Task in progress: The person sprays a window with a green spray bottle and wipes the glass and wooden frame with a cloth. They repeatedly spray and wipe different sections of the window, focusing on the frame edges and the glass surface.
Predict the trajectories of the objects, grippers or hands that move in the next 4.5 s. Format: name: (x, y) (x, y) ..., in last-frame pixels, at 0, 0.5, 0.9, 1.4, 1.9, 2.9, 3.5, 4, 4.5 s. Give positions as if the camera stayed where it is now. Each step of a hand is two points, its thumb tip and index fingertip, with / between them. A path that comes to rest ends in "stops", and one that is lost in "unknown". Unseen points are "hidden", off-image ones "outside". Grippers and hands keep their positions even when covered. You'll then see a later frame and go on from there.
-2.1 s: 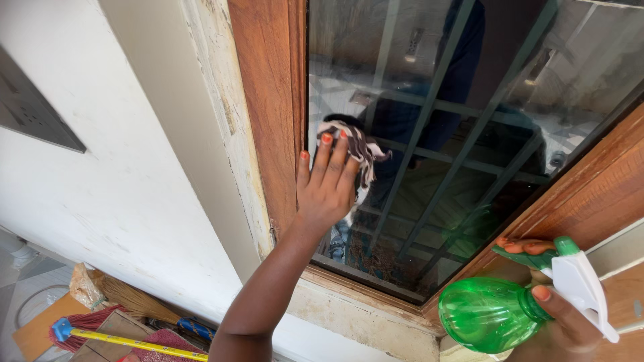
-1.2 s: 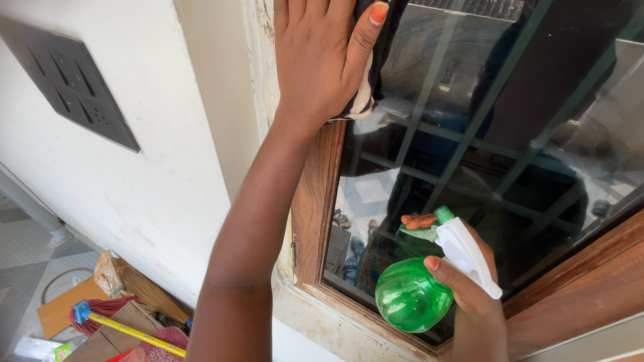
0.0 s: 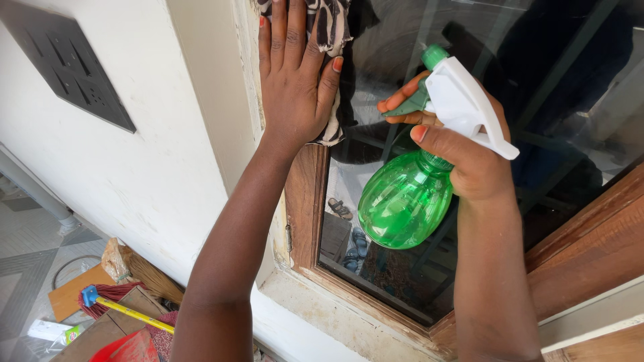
green spray bottle: (428, 166) (426, 173) (419, 192) (398, 217) (387, 237) (382, 281) (384, 299) (390, 317) (394, 324)
black and white striped cloth: (322, 55) (306, 53) (286, 81) (287, 132) (290, 168) stops
left hand: (337, 60)/(329, 14) (316, 56)/(297, 11) (293, 88)/(281, 55) (296, 140)/(291, 114) (299, 175)/(291, 153) stops
right hand: (418, 130)/(415, 82) (414, 136)/(402, 94) (405, 166)/(390, 119) (381, 198)/(366, 162) (374, 219)/(360, 186) (367, 268)/(355, 242) (365, 286)/(354, 265) (367, 299)/(358, 282) (381, 307)/(374, 275)

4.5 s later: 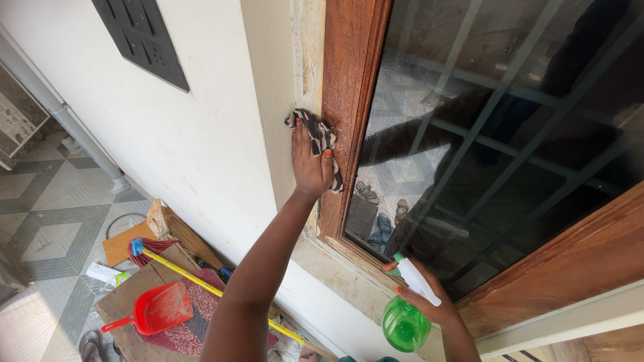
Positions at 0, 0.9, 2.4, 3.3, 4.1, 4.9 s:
green spray bottle: (410, 306) (442, 266) (447, 263) (445, 264) (443, 256) (463, 248)
black and white striped cloth: (317, 143) (446, 50) hidden (378, 133) (370, 172) (503, 84)
left hand: (328, 150)/(324, 133) outside unknown
right hand: (399, 289)/(394, 257) (437, 247)/(435, 215) (441, 246)/(439, 214) (438, 249)/(440, 214) (436, 236)/(438, 201) (463, 226)/(469, 193)

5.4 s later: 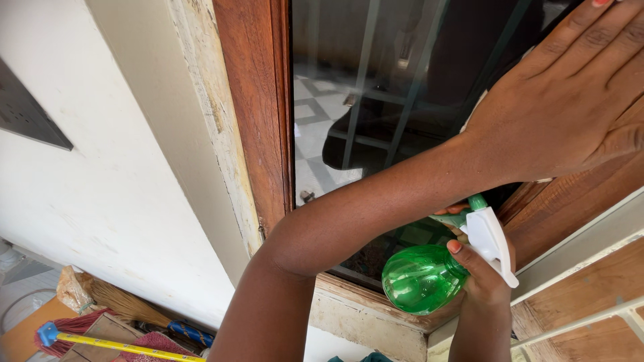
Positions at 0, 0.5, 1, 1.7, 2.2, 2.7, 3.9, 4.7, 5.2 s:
green spray bottle: (445, 265) (450, 270) (453, 271) (450, 273) (469, 285) (494, 298) (487, 291) (415, 267) (388, 250)
black and white striped cloth: (481, 106) (465, 101) (363, 75) (317, 202) (351, 81) (529, 143) (473, 178) (315, 29) (305, 186)
left hand: outside (517, 30)/outside (368, 15)/outside (332, 218)/(314, 203) (372, 108)/(359, 68) (621, 47)/(632, 2) (459, 201)/(490, 174) (350, 66)/(316, 16) (315, 205)/(308, 183)
right hand: (450, 244)/(457, 207) (451, 251)/(455, 215) (453, 254)/(457, 215) (451, 254)/(454, 216) (475, 263)/(484, 223) (513, 277)/(518, 231) (494, 274)/(491, 229) (411, 246)/(407, 212) (383, 230)/(382, 195)

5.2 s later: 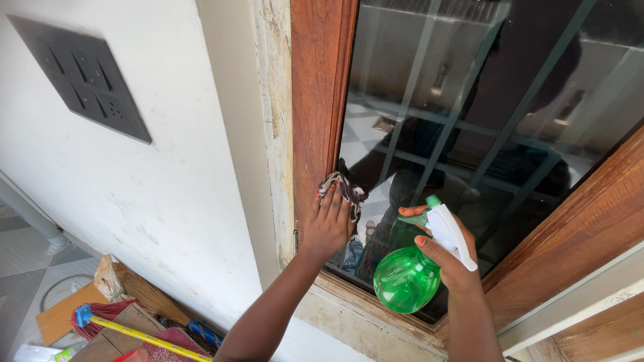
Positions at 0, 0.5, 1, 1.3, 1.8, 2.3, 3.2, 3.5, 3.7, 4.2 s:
green spray bottle: (421, 260) (421, 263) (418, 261) (417, 260) (416, 259) (419, 260) (430, 270) (449, 275) (455, 278) (459, 278)
black and white striped cloth: (341, 196) (311, 78) (319, 75) (312, 162) (311, 216) (364, 62) (342, 228) (349, 220) (351, 211) (358, 212)
left hand: (349, 215)/(344, 194) (333, 107)/(315, 69) (354, 116)/(326, 58) (343, 195)/(321, 155) (339, 241)/(320, 210) (398, 110)/(370, 35) (370, 257)/(348, 223) (377, 251)/(357, 213) (382, 242)/(362, 202) (392, 243)/(365, 206)
right hand: (418, 241)/(418, 208) (416, 243)/(411, 213) (411, 243)/(408, 212) (412, 241)/(410, 211) (409, 241)/(406, 208) (410, 243)/(404, 214) (426, 251)/(423, 221) (450, 257)/(449, 224) (457, 260)/(455, 227) (462, 261)/(460, 228)

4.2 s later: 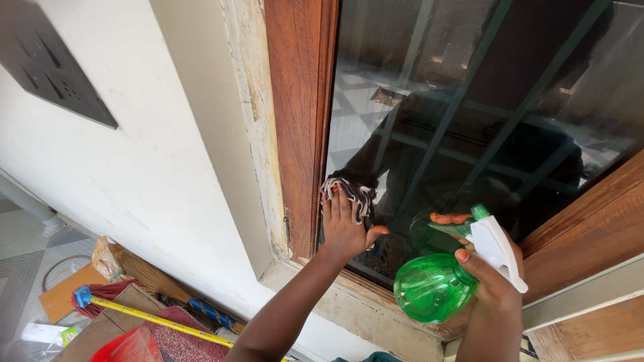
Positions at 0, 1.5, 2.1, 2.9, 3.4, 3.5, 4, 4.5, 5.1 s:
green spray bottle: (456, 273) (500, 305) (511, 329) (501, 319) (491, 315) (490, 314) (494, 320) (499, 317) (503, 324)
black and white striped cloth: (348, 198) (583, 68) (487, 209) (478, 69) (359, 220) (359, 223) (379, 67) (596, 113) (441, 241)
left hand: (385, 230)/(355, 191) outside/(643, 37) (501, 259)/(513, 214) (529, 83)/(510, 9) (382, 243)/(365, 223) (379, 244)/(369, 222) (398, 88)/(389, 58) (589, 157)/(633, 110) (436, 259)/(462, 248)
right hand: (459, 255)/(457, 217) (510, 286)/(517, 240) (517, 312)/(529, 263) (507, 301)/(515, 257) (494, 294)/(500, 254) (492, 294)/(497, 252) (501, 299)/(499, 253) (505, 301)/(507, 254) (509, 308)/(514, 266)

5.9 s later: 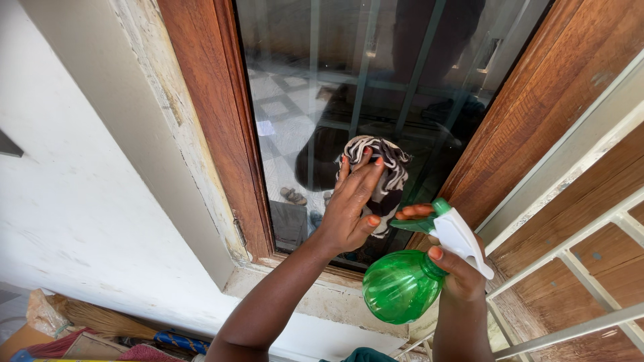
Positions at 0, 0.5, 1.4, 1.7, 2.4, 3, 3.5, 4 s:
green spray bottle: (425, 268) (371, 236) (285, 196) (272, 170) (256, 156) (241, 162) (238, 173) (227, 187)
black and white striped cloth: (376, 176) (372, 163) (379, 153) (407, 101) (352, 150) (343, 202) (351, 203) (376, 189)
left hand: (378, 219)/(378, 161) (365, 266)/(343, 152) (292, 205)/(275, 118) (281, 174)/(285, 94) (256, 166)/(281, 90) (249, 172)/(273, 95) (243, 190)/(280, 120) (232, 204)/(272, 141)
right hand: (433, 252)/(423, 206) (371, 215)/(372, 177) (343, 165)/(365, 135) (365, 99)/(409, 56) (310, 150)/(322, 112) (316, 220)/(321, 200) (330, 218)/(350, 214) (346, 200)/(382, 180)

